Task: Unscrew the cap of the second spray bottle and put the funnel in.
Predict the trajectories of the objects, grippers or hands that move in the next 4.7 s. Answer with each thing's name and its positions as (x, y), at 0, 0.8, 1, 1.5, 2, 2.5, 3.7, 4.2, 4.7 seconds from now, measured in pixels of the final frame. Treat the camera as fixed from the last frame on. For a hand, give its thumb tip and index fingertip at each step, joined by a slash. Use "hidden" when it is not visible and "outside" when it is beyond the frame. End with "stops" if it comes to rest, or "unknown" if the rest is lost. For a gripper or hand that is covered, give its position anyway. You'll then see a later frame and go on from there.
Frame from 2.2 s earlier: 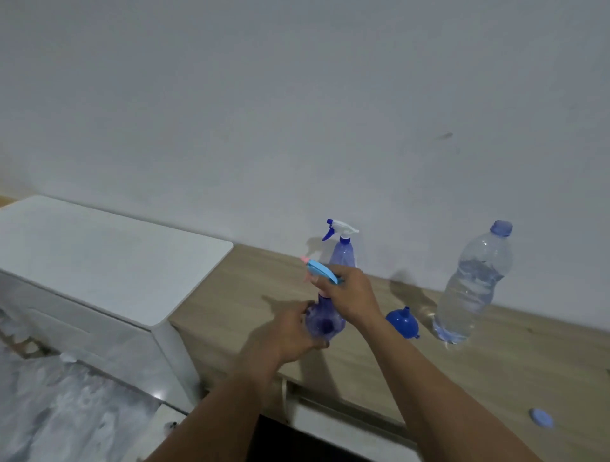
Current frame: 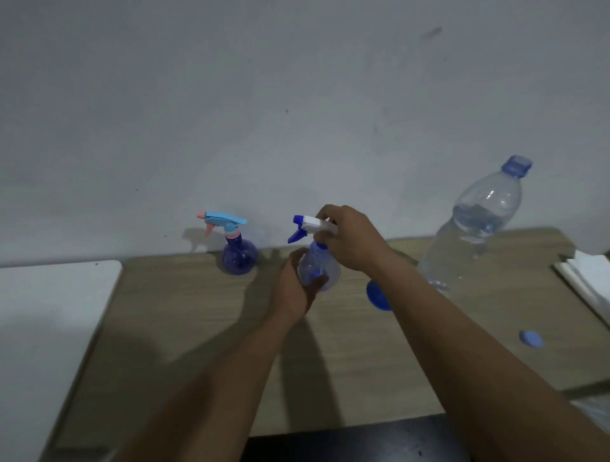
tall translucent blue spray bottle body: (319, 267) (411, 366) (408, 364) (412, 360) (413, 357) (415, 358) (422, 350) (406, 360) (428, 355)
white and blue spray nozzle with tube: (313, 226) (428, 332) (430, 330) (440, 332) (449, 327) (455, 332) (479, 343) (571, 335) outside
left hand: (324, 279)/(307, 258) (407, 375)/(397, 343) (400, 371)/(391, 346) (404, 369)/(398, 352) (414, 370)/(402, 331) (410, 372)/(398, 334) (413, 368)/(401, 346) (404, 373)/(391, 343) (416, 367)/(422, 327)
right hand: (322, 234)/(317, 226) (402, 349)/(413, 325) (404, 339)/(414, 323) (404, 335)/(418, 315) (415, 334)/(411, 317) (414, 336)/(419, 312) (419, 350)/(423, 291) (435, 330)/(452, 261) (515, 267)/(532, 219)

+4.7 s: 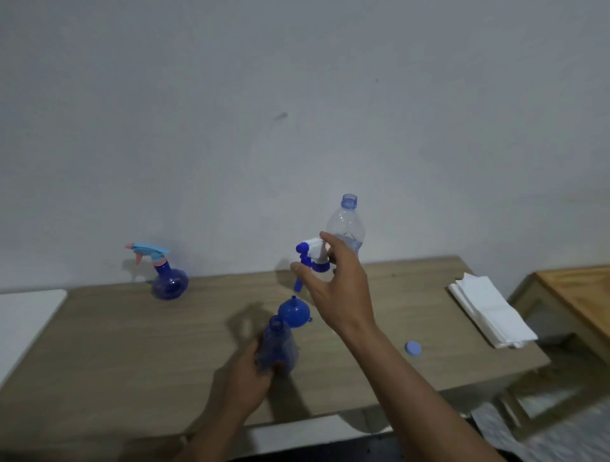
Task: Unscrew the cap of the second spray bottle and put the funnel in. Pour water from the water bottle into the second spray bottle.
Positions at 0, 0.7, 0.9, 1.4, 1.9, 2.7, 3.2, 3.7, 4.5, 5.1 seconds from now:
white and blue spray nozzle with tube: (314, 251) (336, 341) (336, 342) (335, 350) stops
blue plastic funnel: (295, 311) (295, 311) (295, 311) (295, 311) (286, 305) (272, 292) (274, 306) (274, 307) (277, 305) (279, 305)
large clear plastic water bottle: (346, 231) (346, 231) (346, 231) (346, 231) (346, 231) (346, 231) (346, 231) (346, 231) (337, 250) (350, 261)
left hand: (279, 363)/(279, 326) (286, 362)/(270, 331) (286, 362)/(265, 332) (285, 361)/(266, 332) (282, 361)/(269, 329) (285, 358)/(268, 329) (285, 358)/(270, 331) (295, 350)/(263, 317) (303, 320)/(250, 288) (301, 318)/(267, 286)
right hand: (296, 264)/(320, 233) (326, 351)/(346, 329) (325, 353)/(345, 330) (309, 324)/(316, 314) (280, 318)/(291, 296) (275, 306)/(288, 283) (272, 333)/(287, 282) (284, 305)/(300, 269) (321, 242)/(351, 211) (325, 263)/(309, 207)

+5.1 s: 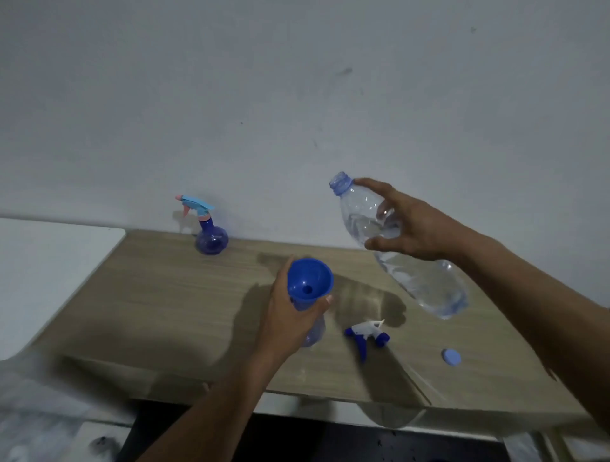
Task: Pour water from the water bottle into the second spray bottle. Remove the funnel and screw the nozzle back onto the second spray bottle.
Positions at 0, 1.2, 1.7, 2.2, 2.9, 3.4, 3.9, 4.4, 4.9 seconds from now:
tall translucent blue spray bottle body: (311, 325) (305, 335) (305, 338) (305, 335) (308, 330) (307, 331) (302, 323) (297, 328) (300, 322)
blue plastic funnel: (310, 280) (308, 283) (308, 285) (306, 285) (305, 284) (306, 279) (298, 277) (296, 280) (304, 273)
large clear plastic water bottle: (398, 247) (394, 293) (401, 294) (401, 274) (365, 243) (363, 237) stops
left hand: (331, 298)/(301, 258) (327, 303)/(305, 267) (329, 306)/(306, 267) (326, 304)/(301, 268) (326, 304)/(300, 265) (331, 300)/(290, 253) (314, 323)/(300, 304) (297, 308)/(306, 314) (308, 320)/(300, 298)
right hand: (368, 245)/(360, 178) (373, 301)/(331, 254) (376, 298)/(335, 251) (375, 267)/(377, 206) (350, 235)/(382, 190) (355, 232)/(402, 184) (281, 299)/(302, 247) (289, 302)/(294, 257) (286, 294)/(304, 254)

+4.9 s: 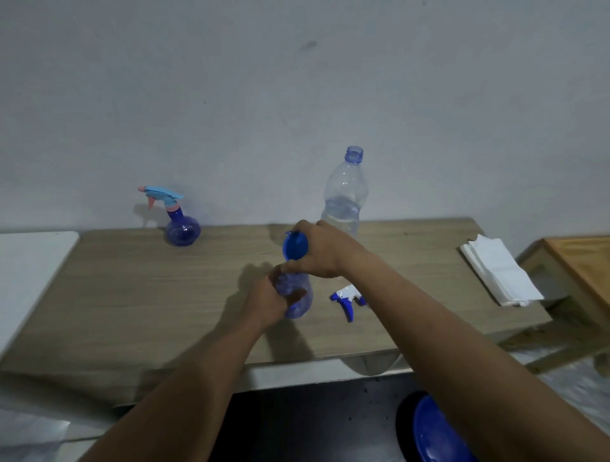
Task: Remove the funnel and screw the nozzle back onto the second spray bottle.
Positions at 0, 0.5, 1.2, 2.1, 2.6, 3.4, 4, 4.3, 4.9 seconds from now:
tall translucent blue spray bottle body: (295, 293) (287, 289) (283, 287) (286, 286) (285, 288) (284, 285) (281, 288) stops
white and blue spray nozzle with tube: (347, 296) (347, 296) (347, 296) (350, 295) (345, 211) (295, 195) (272, 251) (279, 247) (286, 248)
blue plastic funnel: (295, 246) (321, 250) (319, 325) (315, 328) stops
left hand: (302, 290)/(291, 271) (292, 294)/(288, 271) (291, 290)/(283, 268) (291, 290)/(286, 266) (290, 295)/(287, 271) (289, 290)/(283, 269) (294, 294)/(285, 276) (291, 296)/(284, 275) (287, 299)/(280, 281)
right hand: (282, 267)/(292, 229) (310, 256)/(323, 235) (310, 340)/(324, 310) (357, 304)/(356, 281) (346, 229)/(349, 199) (292, 215)/(304, 196) (278, 262)/(278, 254) (272, 266)/(277, 262) (273, 265)/(286, 259)

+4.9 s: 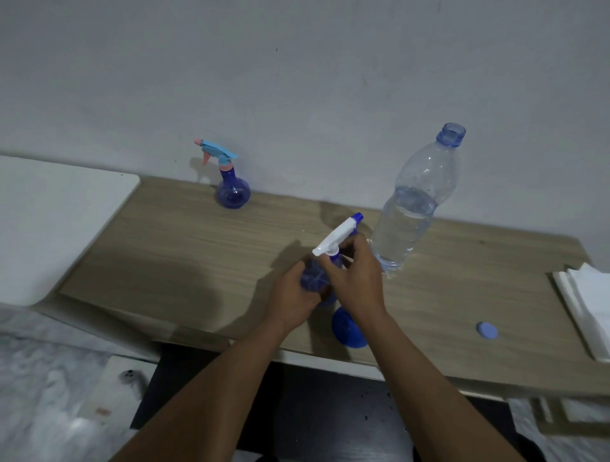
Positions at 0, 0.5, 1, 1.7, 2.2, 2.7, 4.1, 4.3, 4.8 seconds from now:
tall translucent blue spray bottle body: (319, 278) (319, 279) (318, 277) (318, 277) (319, 281) (315, 301) (356, 375) (323, 325) (284, 231)
white and blue spray nozzle with tube: (337, 236) (337, 236) (338, 237) (337, 237) (338, 240) (315, 230) (328, 301) (306, 251) (274, 166)
left hand: (326, 292)/(323, 271) (325, 290)/(321, 268) (330, 289)/(322, 265) (334, 294)/(325, 264) (326, 296)/(315, 270) (253, 299)/(232, 287) (260, 372)/(239, 330) (287, 351)/(272, 300) (287, 248)/(273, 231)
right hand: (319, 254)/(335, 249) (320, 254)/(336, 249) (319, 253)/(333, 251) (323, 252)/(329, 246) (315, 256)/(354, 233) (301, 250)/(304, 241) (319, 319)/(325, 318) (297, 272)/(311, 279) (271, 179)/(280, 172)

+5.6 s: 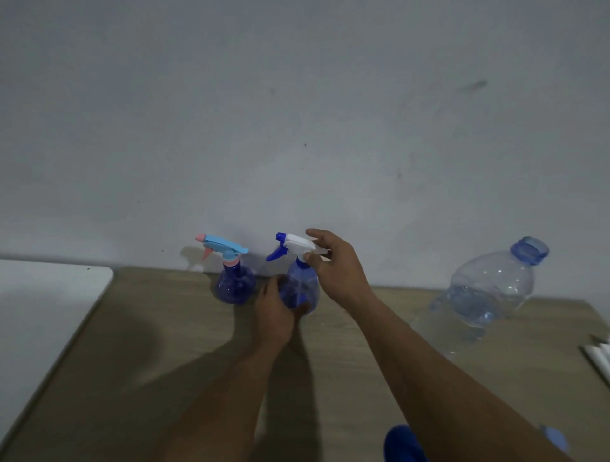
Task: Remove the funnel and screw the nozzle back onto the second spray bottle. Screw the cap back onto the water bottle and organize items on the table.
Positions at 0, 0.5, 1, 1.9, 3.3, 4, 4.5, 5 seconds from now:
large clear plastic water bottle: (477, 300) (477, 300) (477, 300) (470, 311) (463, 310) stops
small light blue bottle cap: (555, 438) (555, 438) (555, 438) (554, 442) (534, 243) (520, 241) (525, 244) (527, 244)
left hand: (309, 305)/(285, 279) (305, 315)/(295, 306) (445, 346)/(426, 294) (487, 343)/(453, 294) (496, 331)/(457, 295) (496, 328)/(462, 298) (494, 332)/(463, 298) (494, 330)/(450, 293)
right hand: (308, 255)/(306, 234) (348, 308)/(356, 277) (476, 408)/(481, 377) (571, 451)/(556, 442) (536, 244)/(552, 245) (529, 243)/(528, 238) (532, 244)/(536, 243) (534, 252)/(530, 234)

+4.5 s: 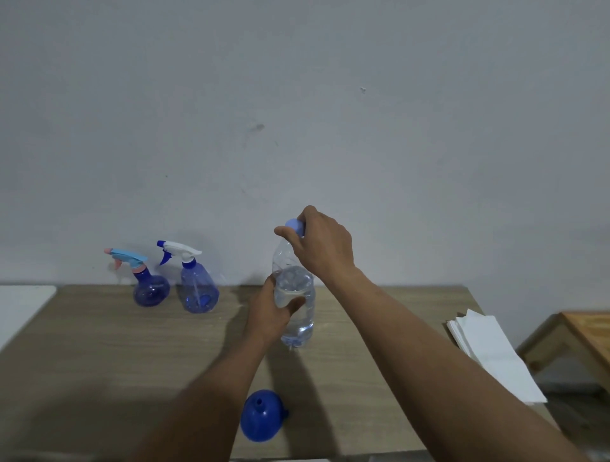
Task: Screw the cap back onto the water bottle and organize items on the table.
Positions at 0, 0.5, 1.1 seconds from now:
left hand: (305, 298)/(289, 276) (307, 296)/(284, 274) (288, 420)/(264, 385)
right hand: (280, 223)/(304, 225) (282, 229)/(297, 219) (280, 290)/(317, 241)

